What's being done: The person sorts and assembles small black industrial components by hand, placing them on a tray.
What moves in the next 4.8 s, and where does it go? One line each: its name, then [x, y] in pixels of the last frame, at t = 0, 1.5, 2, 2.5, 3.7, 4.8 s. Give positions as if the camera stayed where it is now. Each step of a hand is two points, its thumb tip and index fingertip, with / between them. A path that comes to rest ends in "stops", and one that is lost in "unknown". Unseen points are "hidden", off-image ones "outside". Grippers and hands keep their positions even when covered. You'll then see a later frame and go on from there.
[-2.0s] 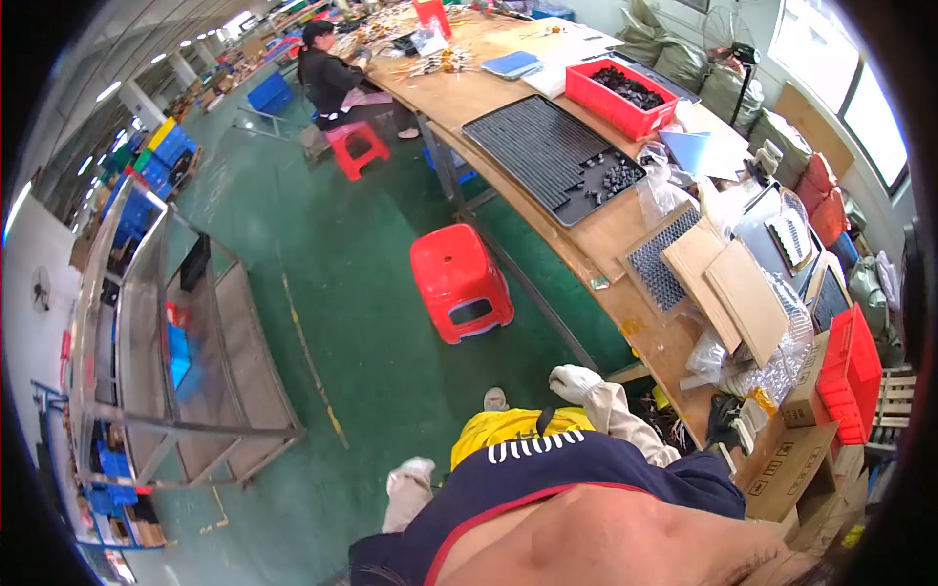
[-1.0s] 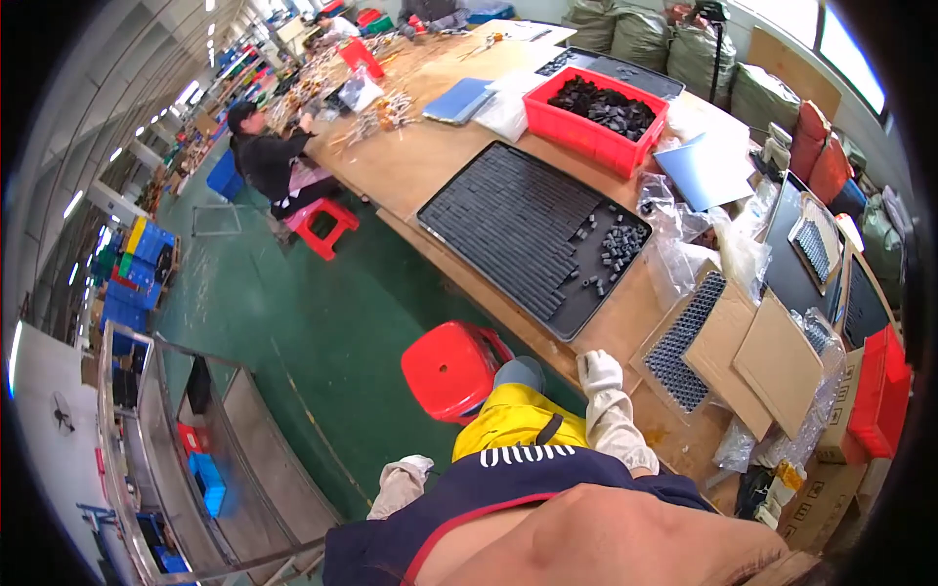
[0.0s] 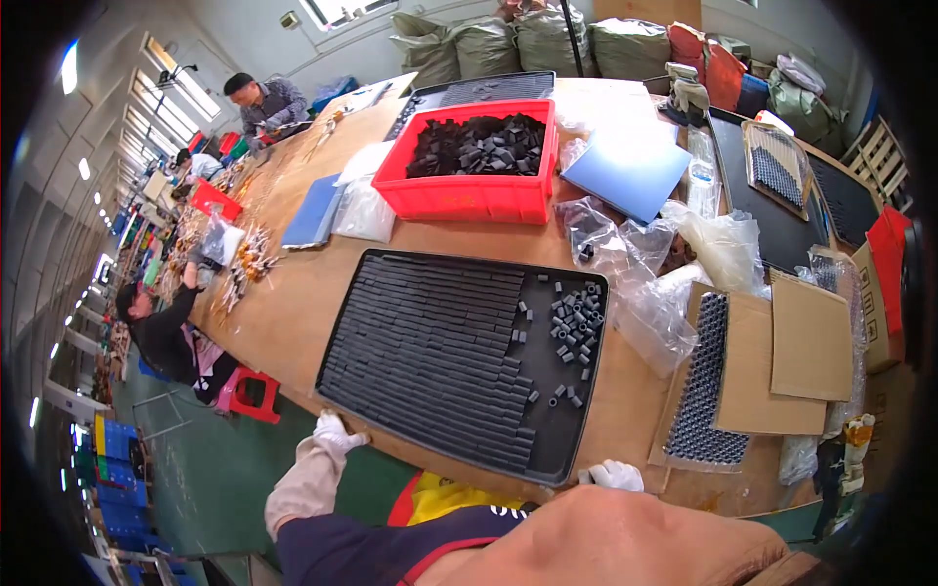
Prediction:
left hand: [367, 441]/[331, 408] [386, 404]/[397, 395] [417, 450]/[433, 445] [399, 454]/[414, 447] [386, 448]/[402, 439] [327, 369]/[319, 350]
right hand: [584, 474]/[597, 483] [527, 454]/[539, 456] [446, 511]/[453, 514] [426, 525]/[433, 528] [389, 515]/[395, 515] [348, 482]/[350, 479]

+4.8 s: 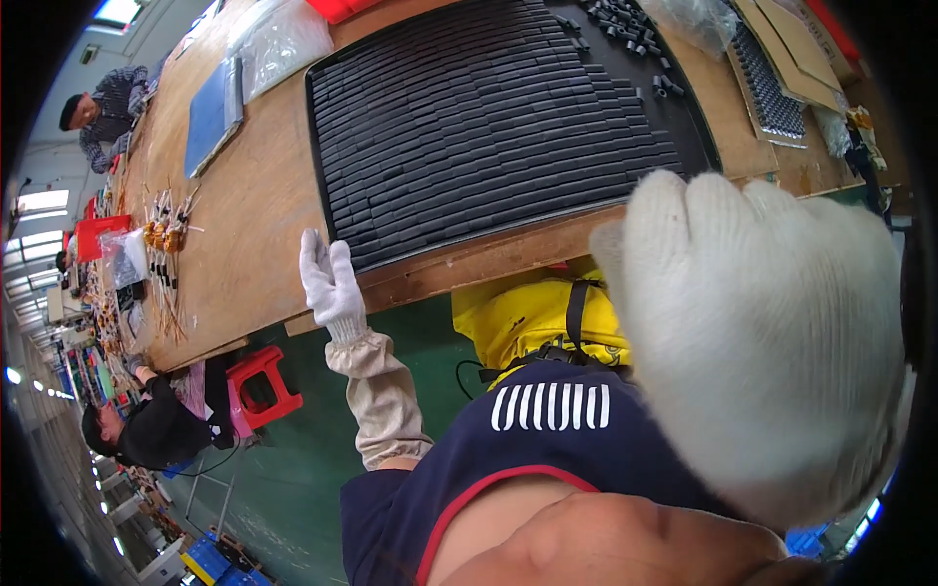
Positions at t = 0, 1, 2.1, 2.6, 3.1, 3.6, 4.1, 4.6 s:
large black tray: [501, 125] [501, 125] [501, 125] [501, 125] [501, 125] [489, 117] [486, 127] [477, 129]
left hand: [337, 247]/[308, 237] [324, 259]/[308, 236] [315, 231]/[302, 217] [314, 226]/[300, 213] [316, 231]/[316, 224] [346, 238]/[338, 251] [303, 249]/[307, 244] [289, 207]/[288, 205]
right hand: [628, 273]/[652, 244] [656, 284]/[641, 280] [627, 257]/[628, 253] [618, 251]/[622, 244] [688, 85]/[694, 77] [689, 91]/[687, 88] [649, 81]/[646, 78] [637, 57]/[635, 52]

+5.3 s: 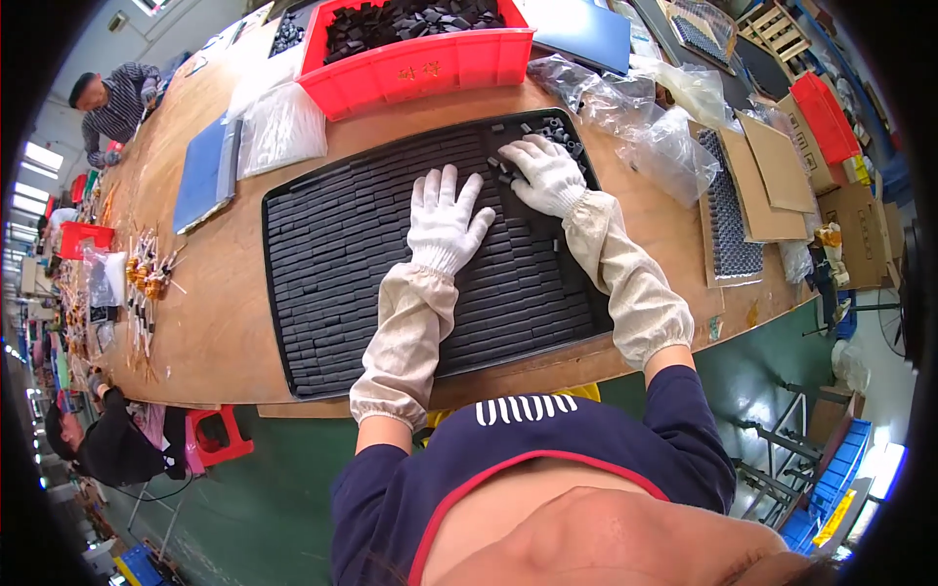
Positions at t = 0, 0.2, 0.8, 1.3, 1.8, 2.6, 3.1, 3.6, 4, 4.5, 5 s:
left hand: [490, 215]/[475, 176] [491, 216]/[477, 179] [495, 217]/[481, 181] [490, 214]/[478, 177] [492, 216]/[482, 180] [532, 259]/[535, 229] unknown
right hand: [516, 188]/[504, 152] [508, 184]/[497, 152] [518, 157]/[510, 142] [573, 248]/[559, 227] [588, 229]/[586, 207] [590, 192]/[589, 177] [587, 202]/[589, 193] [585, 194]/[582, 180] [584, 197]/[583, 182] [584, 193]/[583, 184] [588, 203]/[591, 190]

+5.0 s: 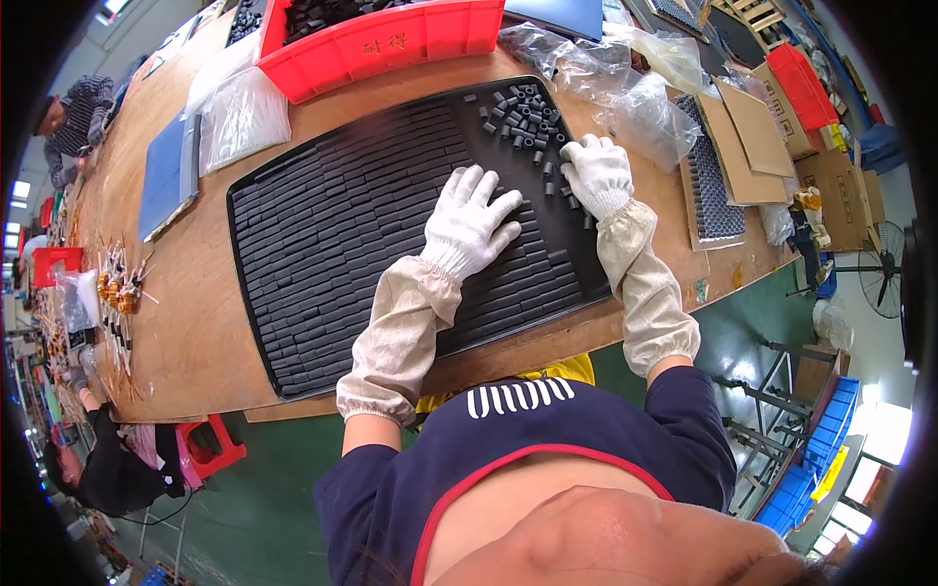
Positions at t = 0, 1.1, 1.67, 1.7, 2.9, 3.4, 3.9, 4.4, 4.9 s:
small black sleeve: hidden [515, 201] [501, 191] [501, 191] [502, 191] [490, 179] hidden hidden hidden
left hand: [516, 229]/[516, 198] [515, 216]/[521, 209] [495, 201]/[497, 190] [494, 199]/[496, 189] [495, 206]/[494, 194] [465, 184]/[459, 158] [482, 203]/[480, 176] [418, 56]/[417, 37] [404, 17]/outside
right hand: [567, 172]/[570, 157] [526, 213]/[522, 205] [540, 164]/[551, 150] [539, 163]/[549, 149] [511, 201]/[506, 185] [512, 183]/[498, 172] [585, 145]/[583, 135] [583, 147]/[580, 140] [576, 155]/[574, 145]

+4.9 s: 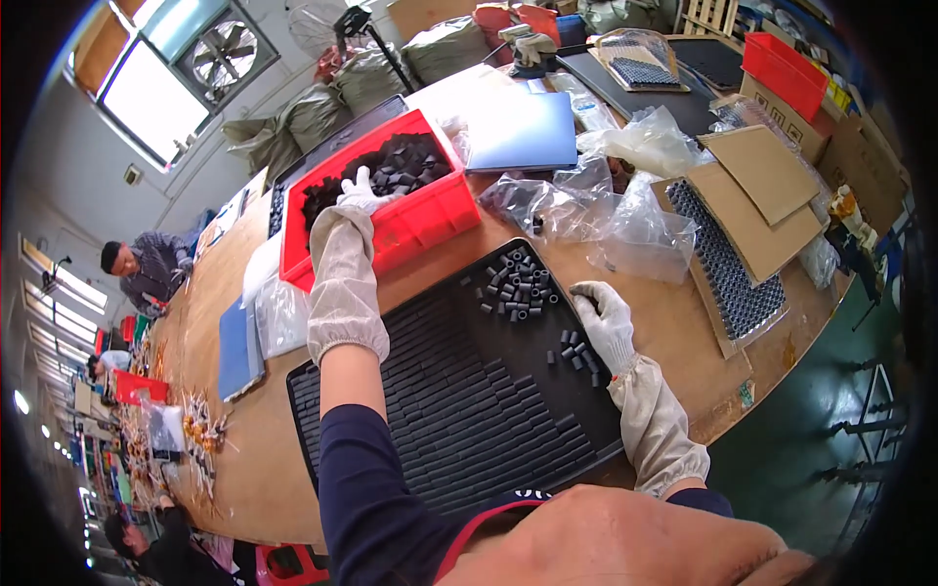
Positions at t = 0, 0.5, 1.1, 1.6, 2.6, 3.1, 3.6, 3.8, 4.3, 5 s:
handful of black sleeves: hidden hidden [346, 204] [388, 385] [403, 387] [403, 387] hidden hidden hidden hidden
handful of black sleeves: hidden hidden hidden hidden hidden [361, 172] [402, 393] [385, 404] stops
left hand: [401, 200]/[362, 171] [392, 216]/[390, 193] [352, 192]/[352, 183] [374, 401]/[393, 361] [422, 198]/[420, 171] [357, 165]/[360, 155] [393, 386]/[389, 356] [383, 383]/[374, 358] [421, 416]/[373, 380] [392, 399]/[383, 387]
right hand: [580, 301]/[576, 292] [581, 302]/[576, 292] [582, 302]/[578, 293] [580, 295]/[576, 287] [580, 304]/[577, 295] [579, 297]/[574, 289] [579, 287]/[574, 278] [586, 277]/[580, 269] [624, 340]/[618, 325] [631, 350]/[625, 337]

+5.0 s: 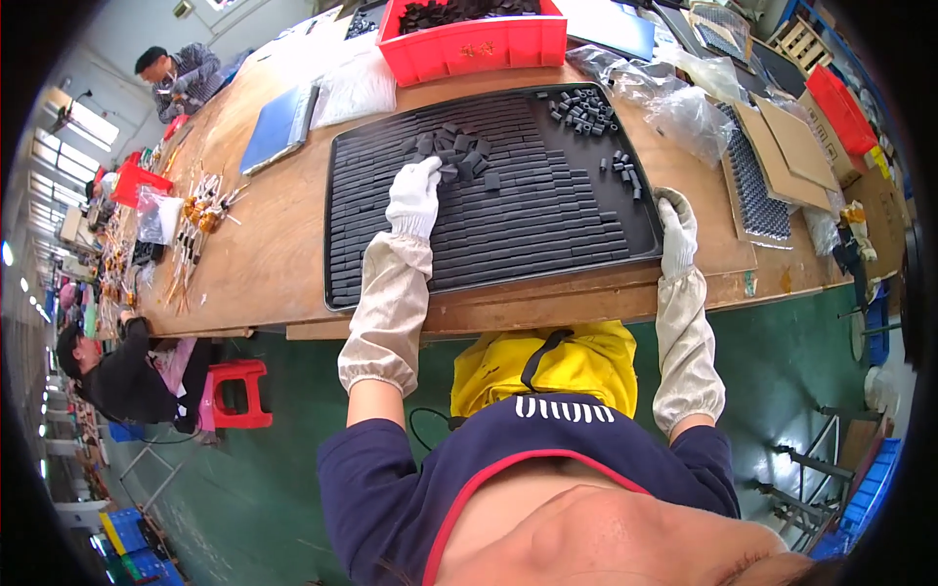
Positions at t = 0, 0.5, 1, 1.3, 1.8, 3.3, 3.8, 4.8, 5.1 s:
small black sleeve: hidden hidden [562, 165] [572, 167] [578, 181] hidden hidden hidden hidden
left hand: [439, 175]/[436, 160] [406, 153]/[409, 143] [546, 162]/[561, 155] [547, 163]/[564, 169] [556, 170]/[569, 168] [557, 166]/[559, 165] [559, 174]/[558, 169] [563, 179]/[563, 176] [538, 163]/[548, 154]
right hand: [662, 204]/[659, 192] [671, 210]/[669, 198] [638, 189]/[641, 171] [584, 175]/[579, 160] [592, 183]/[581, 171] [587, 176]/[582, 160] [589, 168]/[580, 157] [580, 182]/[573, 164] [588, 179]/[582, 164]

